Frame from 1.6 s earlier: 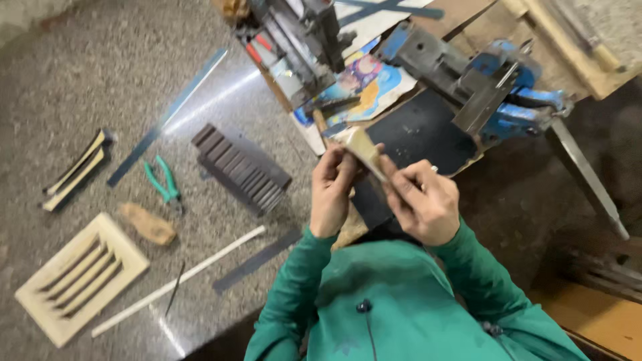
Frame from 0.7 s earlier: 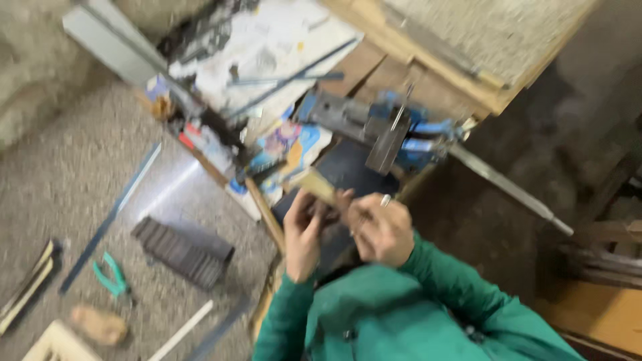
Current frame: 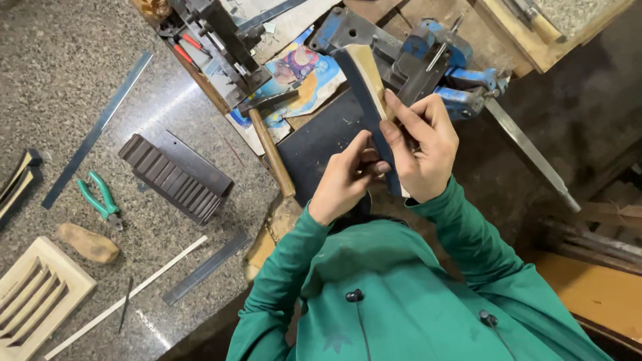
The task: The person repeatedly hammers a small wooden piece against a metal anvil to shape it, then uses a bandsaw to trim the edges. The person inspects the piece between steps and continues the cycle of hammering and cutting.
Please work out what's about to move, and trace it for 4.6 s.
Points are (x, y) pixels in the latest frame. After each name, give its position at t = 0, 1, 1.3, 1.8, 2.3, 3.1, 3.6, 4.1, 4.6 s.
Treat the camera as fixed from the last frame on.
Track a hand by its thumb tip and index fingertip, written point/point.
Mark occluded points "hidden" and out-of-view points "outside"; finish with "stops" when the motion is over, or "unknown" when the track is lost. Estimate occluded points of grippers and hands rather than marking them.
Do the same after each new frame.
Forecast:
curved wooden template piece: (379, 108) (330, 129) (343, 129) (358, 122) (377, 137) (355, 149) (352, 147) (350, 137) (346, 145)
bent dark steel strip: (368, 115) (334, 118) (346, 117) (361, 112) (377, 128) (356, 143) (352, 141) (349, 130) (346, 142)
left hand: (374, 169)/(376, 148) (361, 151)/(362, 117) (328, 127)/(313, 105) (289, 134)/(268, 108) (329, 158)/(321, 129) (359, 151)/(349, 144) (359, 152)/(342, 156) (355, 140)/(343, 149) (350, 146)/(333, 153)
right hand: (384, 121)/(390, 91) (414, 154)/(421, 117) (425, 148)/(436, 108) (441, 139)/(454, 100) (425, 146)/(438, 121) (384, 147)/(391, 131) (371, 146)/(377, 137) (372, 135)/(376, 130) (363, 147)/(370, 129)

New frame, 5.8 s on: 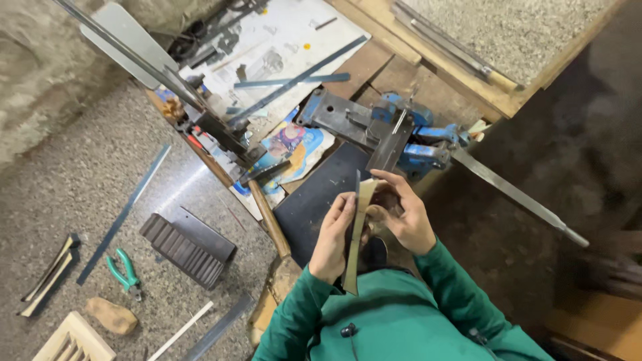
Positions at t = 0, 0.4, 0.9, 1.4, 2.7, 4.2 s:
curved wooden template piece: (356, 236) (369, 204) (379, 229) (382, 229) (367, 259) (374, 228)
bent dark steel strip: (352, 226) (370, 199) (379, 223) (381, 223) (365, 253) (374, 204)
left hand: (350, 200)/(362, 200) (371, 209)/(371, 205) (375, 237)/(374, 230) (375, 240)/(373, 234) (357, 270)/(355, 266) (372, 204)/(378, 209)
right hand: (370, 209)/(374, 173) (384, 208)/(386, 176) (394, 232)/(400, 218) (392, 232)/(403, 227) (377, 262)/(384, 256) (416, 196)/(414, 156)

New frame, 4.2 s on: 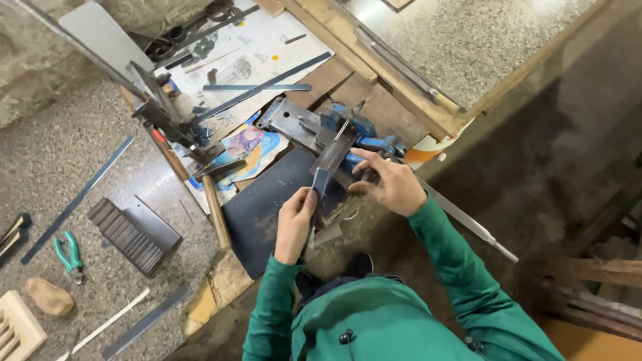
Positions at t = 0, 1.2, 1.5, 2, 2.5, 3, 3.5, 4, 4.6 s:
curved wooden template piece: (314, 216) (305, 229) (315, 199) (323, 203) (323, 211) (320, 199) (320, 210) (332, 201) (354, 200)
bent dark steel strip: (317, 193) (313, 208) (314, 194) (321, 198) (322, 206) (319, 195) (319, 206) (325, 193) (352, 181)
left hand: (314, 192)/(322, 199) (317, 210)/(324, 215) (312, 211)/(310, 202) (319, 211)/(312, 208) (321, 214)/(313, 218) (318, 207)/(315, 208) (318, 215)/(312, 211) (328, 174)/(346, 185) (354, 187)/(358, 167)
right hand: (354, 188)/(355, 151) (326, 199)/(330, 171) (334, 201)/(335, 188) (339, 206)/(346, 203) (336, 211)/(343, 209) (340, 204)/(339, 200) (333, 207)/(336, 188) (345, 172)/(348, 144) (369, 160)/(371, 142)

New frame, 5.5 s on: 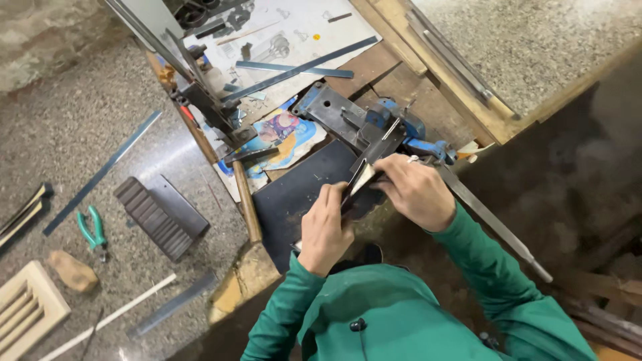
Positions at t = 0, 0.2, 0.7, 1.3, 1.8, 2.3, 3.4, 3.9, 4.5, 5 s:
curved wooden template piece: (353, 191) (332, 195) (315, 194) (315, 189) (310, 198) (307, 207) (330, 255) (305, 218) (335, 229) (340, 224)
bent dark steel strip: (347, 191) (327, 190) (311, 188) (310, 184) (305, 195) (297, 200) (319, 246) (295, 224) (318, 220) (317, 218)
left hand: (344, 215)/(346, 185) (328, 204)/(322, 189) (308, 199)/(305, 198) (311, 194)/(305, 195) (323, 189)/(317, 186) (299, 181)/(310, 200) (319, 235)/(321, 216) (288, 213)/(249, 187) (277, 237)/(254, 219) (276, 238)/(266, 219)
right hand: (378, 186)/(380, 168) (351, 195)/(357, 187) (329, 190)/(335, 188) (328, 188)/(335, 181) (336, 180)/(345, 177) (346, 187)/(350, 152) (318, 220)/(313, 197) (330, 253)/(322, 215) (379, 221)/(357, 203) (352, 219)/(326, 204)

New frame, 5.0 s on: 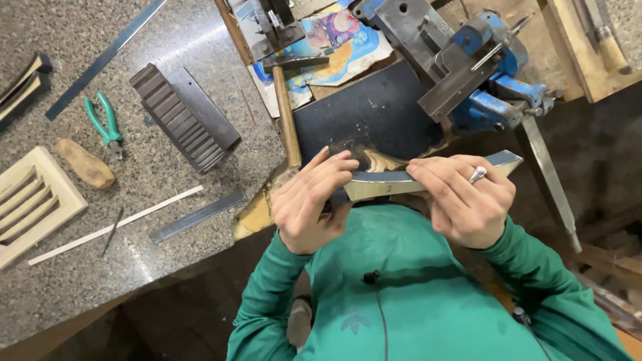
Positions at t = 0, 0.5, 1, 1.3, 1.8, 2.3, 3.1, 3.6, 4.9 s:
curved wooden template piece: (421, 183) (451, 169) (458, 163) (451, 155) (379, 153) (367, 125) (320, 72) stops
bent dark steel strip: (401, 175) (425, 163) (408, 159) (402, 153) (362, 162) (359, 135) (381, 108) outside outside
long metal lever of the blue bender: (552, 183) (552, 183) (552, 183) (552, 183) (552, 183) (552, 183) (552, 183) (521, 188) (533, 215)
left hand: (342, 186)/(344, 168) (360, 181)/(358, 161) (355, 198)/(372, 183) (351, 187)/(366, 173) (314, 166)/(316, 160) (317, 156)/(314, 148) (341, 137)/(340, 129) (408, 28)/(411, 20) (414, 32)/(419, 23)
right hand: (438, 181)/(417, 160) (426, 173)/(416, 155) (441, 169)/(419, 147) (425, 163)/(404, 140) (420, 160)/(407, 144) (390, 123)/(387, 122) (440, 95)/(435, 88) (525, 219)/(541, 219) (553, 238)/(567, 237)

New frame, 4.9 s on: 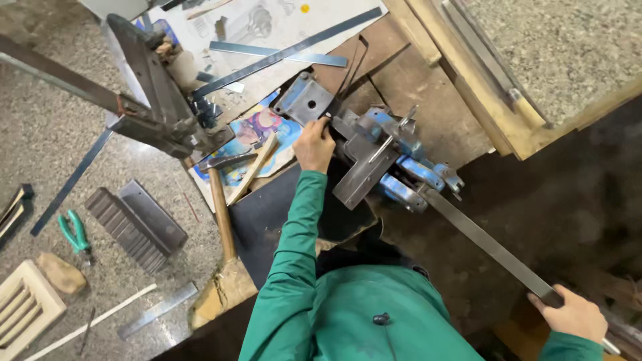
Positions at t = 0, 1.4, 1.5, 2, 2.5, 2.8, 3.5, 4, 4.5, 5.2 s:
curved wooden template piece: (254, 169) (262, 163) (266, 149) (289, 194) (307, 200) (293, 194) (304, 209) (314, 194) (278, 207) (197, 250)
bent dark steel strip: (346, 80) (247, 270) (242, 265) (220, 257) (205, 271) (185, 272) (192, 281) (179, 291) (169, 296) (156, 297)
long metal lever of the blue bender: (507, 259) (474, 255) stops
left hand: (323, 124)/(324, 116) (223, 258)/(221, 250) (217, 254)/(219, 246) (205, 253)/(212, 250) (181, 269)/(190, 271) (167, 272)/(175, 271) (174, 283)/(181, 284) (159, 293)/(165, 291) (148, 299)/(154, 295) (144, 302)/(154, 296)
right hand: (524, 289)/(542, 284) (253, 184)/(254, 175) (257, 167)/(251, 161) (283, 212)/(285, 201) (301, 221)/(303, 199) (294, 233)/(298, 218) (297, 201)/(289, 193) (301, 231)/(313, 204) (281, 248)/(288, 237) (211, 318)/(208, 305)

